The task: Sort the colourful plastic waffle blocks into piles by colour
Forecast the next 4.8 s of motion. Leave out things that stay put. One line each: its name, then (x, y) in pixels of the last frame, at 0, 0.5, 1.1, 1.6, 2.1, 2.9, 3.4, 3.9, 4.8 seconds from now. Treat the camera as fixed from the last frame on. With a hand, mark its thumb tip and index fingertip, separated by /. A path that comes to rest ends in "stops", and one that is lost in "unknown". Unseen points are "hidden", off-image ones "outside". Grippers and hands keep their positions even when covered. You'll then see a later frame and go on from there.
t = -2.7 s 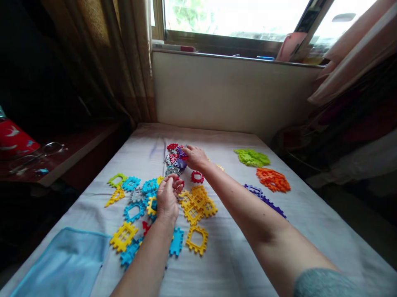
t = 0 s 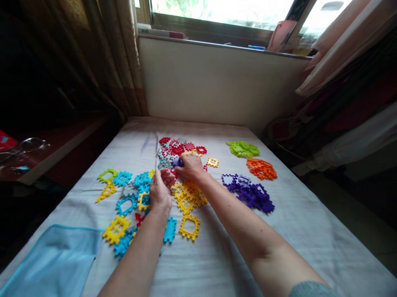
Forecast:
purple square frame block: (228, 180) (228, 180) (228, 180) (228, 180) hidden hidden (265, 185) (266, 186) (267, 189)
solid purple square block: (178, 163) (215, 169) (250, 191) hidden hidden hidden hidden hidden hidden
small purple waffle block: (195, 165) (195, 165) (195, 165) (194, 167) (223, 174) hidden hidden hidden hidden
pile of purple blocks: (253, 195) (253, 195) (253, 195) (253, 195) (253, 195) (279, 205) (308, 216) (290, 208) (290, 208)
heap of mixed-colour blocks: (147, 198) (147, 198) (147, 198) (147, 198) (147, 198) (147, 198) (147, 198) (156, 226) (165, 200)
left hand: (158, 167)/(165, 170) (157, 168)/(165, 170) (152, 169)/(165, 170) (152, 168)/(166, 169) (153, 168)/(166, 170) (155, 167)/(167, 169) (156, 168)/(168, 169) (174, 172)/(172, 172) (144, 172)/(147, 169)
right hand: (177, 167)/(180, 160) (214, 174)/(215, 169) (240, 187)/(240, 180) (189, 170)/(193, 164) (217, 180)/(218, 170) (233, 186)/(231, 181) (262, 191)/(259, 186) (241, 196)/(238, 189) (185, 154)/(186, 141)

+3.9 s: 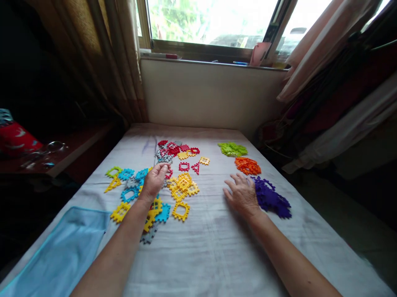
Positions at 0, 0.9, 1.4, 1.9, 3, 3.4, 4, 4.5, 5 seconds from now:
heap of mixed-colour blocks: (152, 205) (161, 190) (165, 189) (165, 191) (166, 197) stops
yellow lattice square block: (205, 161) (205, 161) (205, 161) hidden (202, 175) (201, 175) (219, 170) (222, 170) hidden
yellow open waffle block: hidden hidden hidden hidden (195, 157) (195, 157) (195, 157) (195, 157) (204, 165)
left hand: (167, 165)/(166, 166) (144, 167)/(146, 165) (144, 168)/(147, 168) (144, 167)/(147, 168) (143, 167)/(147, 166) (143, 194)/(143, 190) (132, 190)/(137, 188) stops
right hand: (226, 187)/(224, 182) (179, 153)/(181, 143) (158, 152)/(160, 147) (174, 148)/(178, 143) (210, 172)/(206, 168) (203, 180)/(202, 173) (217, 174)/(216, 171) (200, 164)/(198, 160) (205, 168)/(205, 169)

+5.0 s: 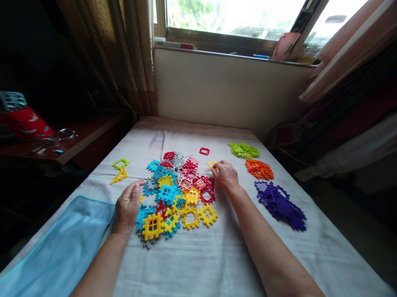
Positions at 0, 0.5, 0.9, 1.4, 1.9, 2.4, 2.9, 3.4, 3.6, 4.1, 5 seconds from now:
yellow square waffle block: hidden hidden hidden (200, 183) (200, 184) (217, 173) (233, 176) (233, 176) (233, 176) hidden hidden
yellow open waffle block: (212, 165) (229, 173) (232, 175) (232, 175) (232, 175) hidden hidden hidden hidden hidden hidden
yellow window square block: (192, 196) (192, 196) (192, 196) (192, 196) (195, 193) (194, 200) (194, 200) (194, 200) (198, 198) (233, 173) (235, 177)
red lattice square block: (200, 183) (200, 183) (204, 180) (209, 175) stops
right hand: (213, 168)/(212, 169) (225, 176)/(224, 175) (204, 182)/(204, 181) (199, 187)/(203, 184) (199, 189)/(202, 183) (221, 172)/(220, 171) (238, 173)/(238, 171) (200, 203)/(197, 192) (196, 208)/(194, 194) (230, 176)/(235, 172) (193, 209)/(191, 188)

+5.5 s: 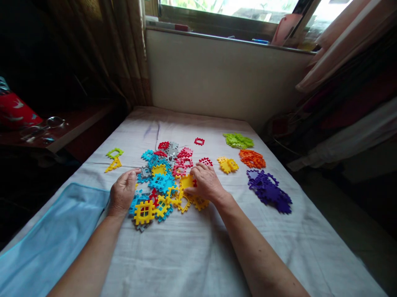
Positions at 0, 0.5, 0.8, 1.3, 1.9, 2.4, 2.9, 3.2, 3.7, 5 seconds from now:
solid yellow square block: (187, 181) (231, 164) (230, 163) (236, 166) (236, 166) hidden hidden hidden hidden hidden
yellow window square block: (200, 202) (200, 202) (200, 202) (196, 200) (197, 204) (233, 169) (233, 169) (233, 169) hidden hidden
yellow square frame block: hidden (174, 196) (174, 196) (174, 196) (174, 196) (174, 196) (174, 196) (175, 196) (207, 175) (229, 171)
blue window square block: (160, 182) (160, 182) (160, 182) (160, 182) (160, 182) (160, 182) (160, 182) (160, 182) (160, 182) (165, 166)
right hand: (186, 188)/(190, 176) (226, 163)/(236, 163) (224, 162)/(231, 159) (197, 209)/(199, 193) (198, 213)/(198, 196) (228, 175)/(236, 167) (207, 180)/(208, 175) (174, 206)/(174, 190) (204, 180)/(208, 170) (163, 184)/(163, 176)

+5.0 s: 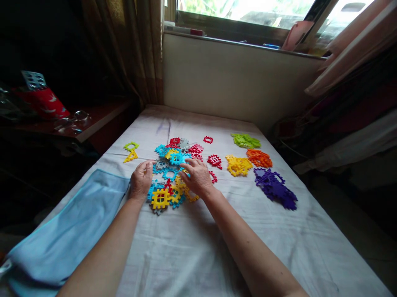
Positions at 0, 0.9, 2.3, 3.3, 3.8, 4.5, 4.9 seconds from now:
yellow window square block: (161, 199) (230, 162) hidden hidden hidden hidden hidden
yellow arch frame block: (194, 193) (194, 193) (230, 163) (240, 165) hidden hidden hidden
yellow window square block: (176, 195) (176, 195) (176, 195) (181, 188) (185, 191) (242, 168) (240, 167)
yellow lattice square block: hidden (141, 176) (141, 176) (141, 176) (143, 174) (143, 175) (138, 162)
left hand: (150, 163)/(155, 163) (173, 178)/(172, 173) (172, 182)/(175, 176) (166, 175)/(168, 172) (144, 174)/(141, 169) (142, 174)/(139, 172) (138, 164)/(135, 160)
right hand: (177, 175)/(176, 168) (224, 162)/(229, 158) (222, 168)/(228, 163) (181, 195)/(184, 187) (183, 198)/(185, 183) (237, 169)/(244, 166) (235, 169)/(234, 165)

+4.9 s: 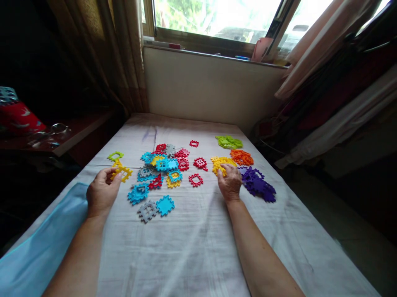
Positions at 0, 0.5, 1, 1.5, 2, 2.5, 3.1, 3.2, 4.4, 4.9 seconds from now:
yellow lattice square block: (122, 172) (174, 187) (217, 166) (219, 166) (221, 166) (221, 166) (221, 166) (221, 166) hidden hidden
red lattice square block: (200, 163) (200, 163) (200, 163) (200, 163) (185, 163) stops
left hand: (122, 173)/(119, 170) (172, 187)/(174, 182) (156, 183)/(158, 180) (153, 182)/(156, 179) (146, 180)/(150, 177) (149, 180)/(151, 175) (155, 184)/(155, 179) stops
right hand: (219, 170)/(218, 166) (177, 187)/(175, 183) (218, 163)/(218, 160) (209, 162)/(208, 161) (185, 171)/(186, 168) (169, 188)/(169, 181) (178, 182)/(179, 182) (181, 180)/(182, 181) (193, 163)/(193, 166) (174, 183)/(176, 184)

